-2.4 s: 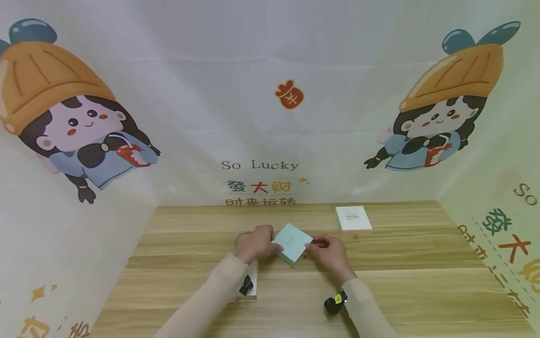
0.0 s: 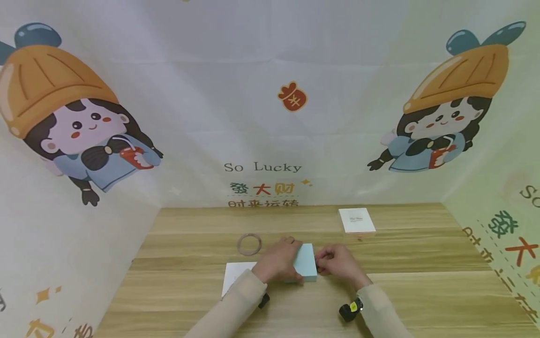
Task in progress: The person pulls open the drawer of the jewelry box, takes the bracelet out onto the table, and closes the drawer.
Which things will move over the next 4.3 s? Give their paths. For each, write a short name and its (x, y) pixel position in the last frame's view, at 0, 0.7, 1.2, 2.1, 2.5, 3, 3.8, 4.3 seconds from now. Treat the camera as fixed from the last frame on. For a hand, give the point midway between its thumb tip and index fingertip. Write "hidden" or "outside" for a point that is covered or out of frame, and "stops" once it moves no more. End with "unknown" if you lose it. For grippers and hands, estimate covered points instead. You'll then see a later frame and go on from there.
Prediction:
right hand: (307, 255) (307, 256) (313, 255) (321, 256) (324, 255) (330, 255) (333, 254) (323, 250)

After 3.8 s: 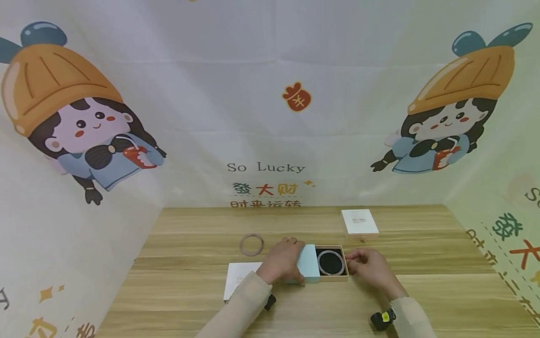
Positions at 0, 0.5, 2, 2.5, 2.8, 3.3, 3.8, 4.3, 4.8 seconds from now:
pale translucent bracelet: (331, 263) (331, 262) (325, 259) (324, 259) (325, 258) (321, 242) (306, 230) (299, 228) (295, 228)
right hand: (336, 255) (326, 251) (311, 256) (309, 256) (310, 255) (306, 237) (292, 220) (287, 221) (282, 224)

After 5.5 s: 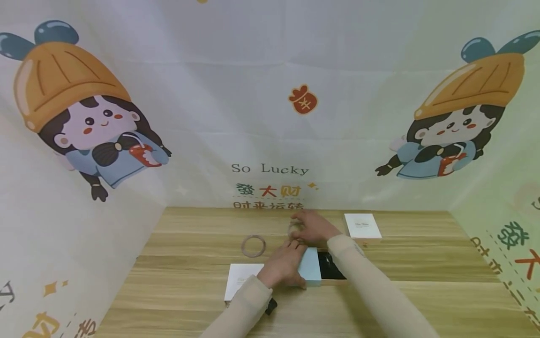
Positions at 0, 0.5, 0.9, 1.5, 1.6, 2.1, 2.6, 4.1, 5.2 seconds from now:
right hand: (284, 221) (290, 217) (302, 218) (328, 230) (332, 235) (336, 255) (336, 260) (328, 261) (315, 261)

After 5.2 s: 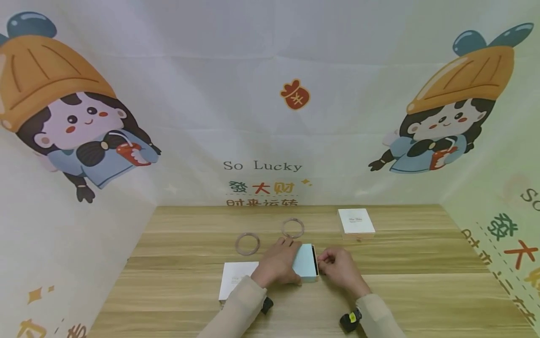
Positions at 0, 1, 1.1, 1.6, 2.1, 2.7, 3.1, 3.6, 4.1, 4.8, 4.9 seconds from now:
light blue jewelry box: (305, 262) (304, 264) (306, 264) (309, 265) (307, 266) (309, 266) (305, 263) (303, 264) (303, 265) (321, 267) (321, 267)
left hand: (294, 256) (293, 254) (292, 251) (279, 260) (280, 267) (276, 253) (277, 247) (278, 243) (278, 242) (311, 216) (315, 214)
right hand: (309, 257) (308, 251) (311, 248) (301, 243) (299, 247) (307, 254) (304, 259) (302, 262) (305, 260) (337, 233) (342, 230)

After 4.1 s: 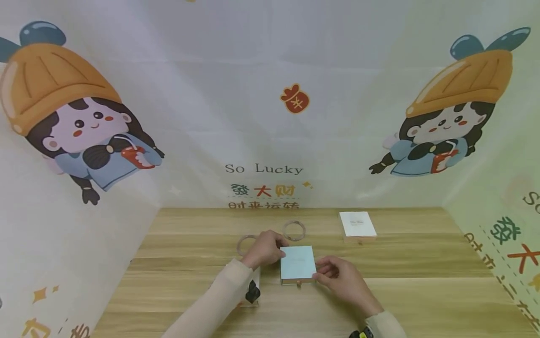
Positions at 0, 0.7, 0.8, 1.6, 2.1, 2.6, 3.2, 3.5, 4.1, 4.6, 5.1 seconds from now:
light blue jewelry box: (298, 264) (314, 265) stops
white jewelry box: (358, 225) (358, 225) (358, 225) (357, 225) (358, 225) (357, 226) (353, 229) (350, 232) (348, 241) (348, 246) (350, 248)
left hand: (279, 245) (312, 219) (316, 216) (331, 211) (333, 215) (333, 216) (328, 222) (324, 229) (320, 243) (322, 253) (324, 252)
right hand: (306, 263) (338, 236) (343, 233) (354, 226) (355, 226) (355, 227) (353, 229) (352, 230) (348, 232) stops

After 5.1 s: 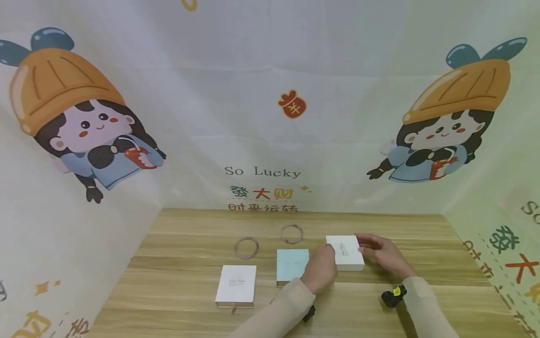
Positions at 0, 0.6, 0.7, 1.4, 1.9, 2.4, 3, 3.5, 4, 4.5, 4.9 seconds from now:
left hand: (320, 255) (334, 243) (335, 244) (333, 251) stops
right hand: (343, 237) (350, 244) (350, 244) (349, 247) (350, 249) (353, 250) (357, 250) (361, 250) (366, 250) stops

